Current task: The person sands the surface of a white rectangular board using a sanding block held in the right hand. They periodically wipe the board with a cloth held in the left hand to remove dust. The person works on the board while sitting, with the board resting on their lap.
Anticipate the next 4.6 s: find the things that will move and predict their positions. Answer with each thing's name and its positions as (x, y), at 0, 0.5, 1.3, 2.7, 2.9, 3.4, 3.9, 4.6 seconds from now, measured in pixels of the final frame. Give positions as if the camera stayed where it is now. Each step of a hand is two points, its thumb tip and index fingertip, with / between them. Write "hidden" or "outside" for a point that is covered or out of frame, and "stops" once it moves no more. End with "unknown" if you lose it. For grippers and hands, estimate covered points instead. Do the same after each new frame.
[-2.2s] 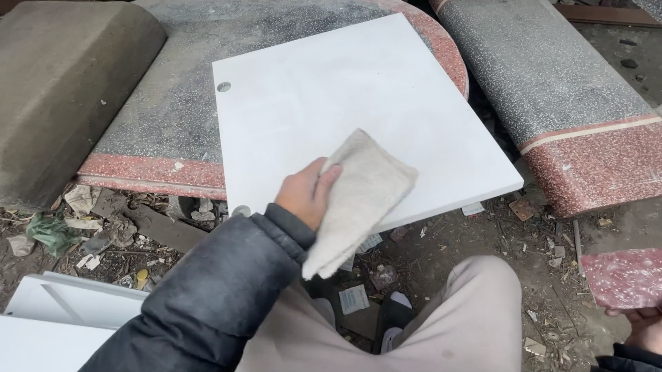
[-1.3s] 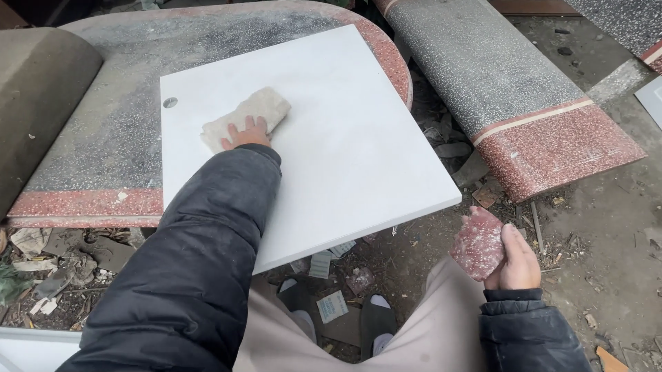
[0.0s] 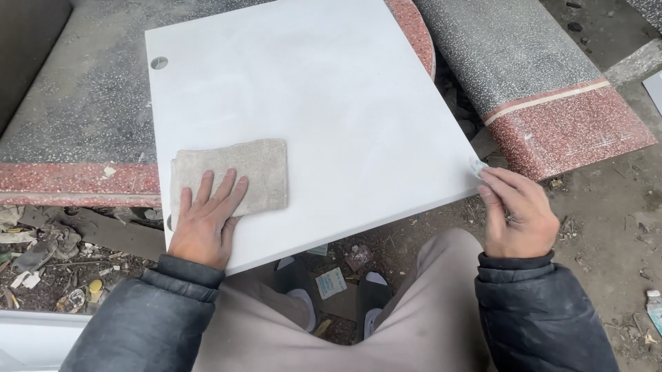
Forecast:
red sandpaper with printed backing: (479, 168) (387, 205) (320, 244) (372, 185) (380, 157) (381, 156) (389, 119) (389, 106)
left hand: (233, 216)/(245, 180) (239, 218)/(248, 184) (237, 220)/(248, 182) (243, 221)/(252, 182) (243, 219)/(251, 181) (249, 214)/(258, 180) (251, 215)/(263, 183) (250, 215)/(263, 183)
right hand: (483, 188)/(484, 178) (383, 223)/(378, 208) (333, 253)/(320, 246) (357, 208)/(363, 165) (348, 190)/(372, 147) (352, 184)/(375, 145) (360, 162)/(380, 134) (394, 133)/(391, 102)

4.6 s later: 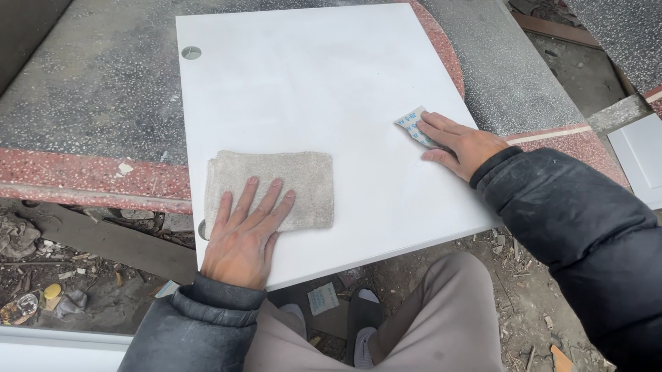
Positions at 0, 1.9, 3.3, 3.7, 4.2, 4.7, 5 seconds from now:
red sandpaper with printed backing: (420, 128) (406, 144) (358, 193) (373, 195) (431, 123) (372, 178) (422, 146)
right hand: (423, 156)/(420, 125) (402, 164)/(402, 160) (367, 194)/(362, 181) (384, 192)/(365, 177) (419, 134)/(419, 135) (385, 195)/(371, 186) (413, 166)/(407, 153)

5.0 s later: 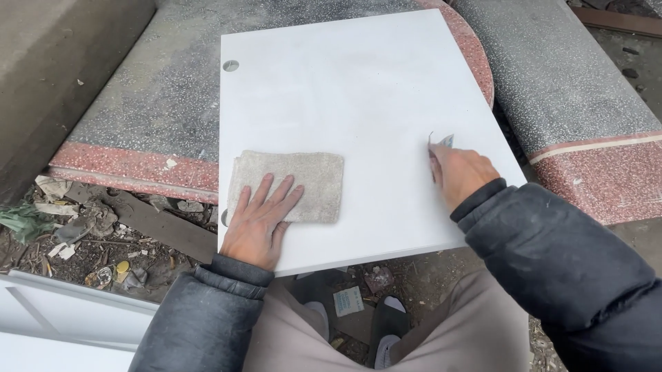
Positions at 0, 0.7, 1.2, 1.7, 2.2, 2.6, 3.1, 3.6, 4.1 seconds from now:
red sandpaper with printed backing: (440, 150) (438, 158) (448, 152) (436, 160) (450, 144) (444, 147) (442, 167) (434, 179) (451, 165)
right hand: (429, 169)/(425, 156) (433, 173)/(433, 160) (443, 161)/(444, 150) (428, 177)/(433, 162) (439, 157)/(447, 148) (436, 159)/(442, 150) (435, 171)/(440, 163) (431, 187)/(433, 170) (449, 173)/(442, 180)

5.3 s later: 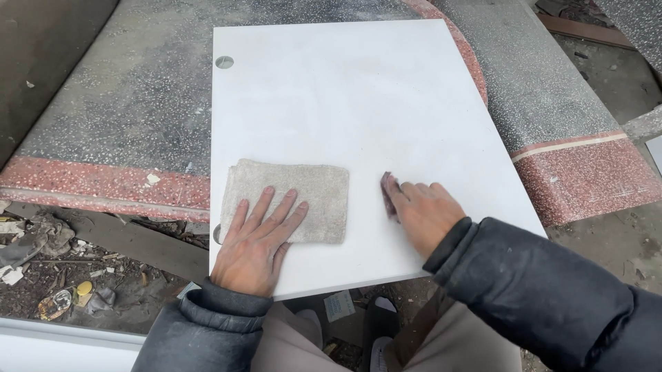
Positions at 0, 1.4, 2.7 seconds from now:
folded beige cloth: (286, 203) (283, 201) (305, 256)
red sandpaper with printed backing: (391, 194) (416, 112) (435, 220)
left hand: (289, 239)/(307, 205) (288, 237)/(306, 205) (365, 317)/(352, 207)
right hand: (407, 200)/(401, 172) (418, 139)/(414, 130) (475, 226)/(431, 166)

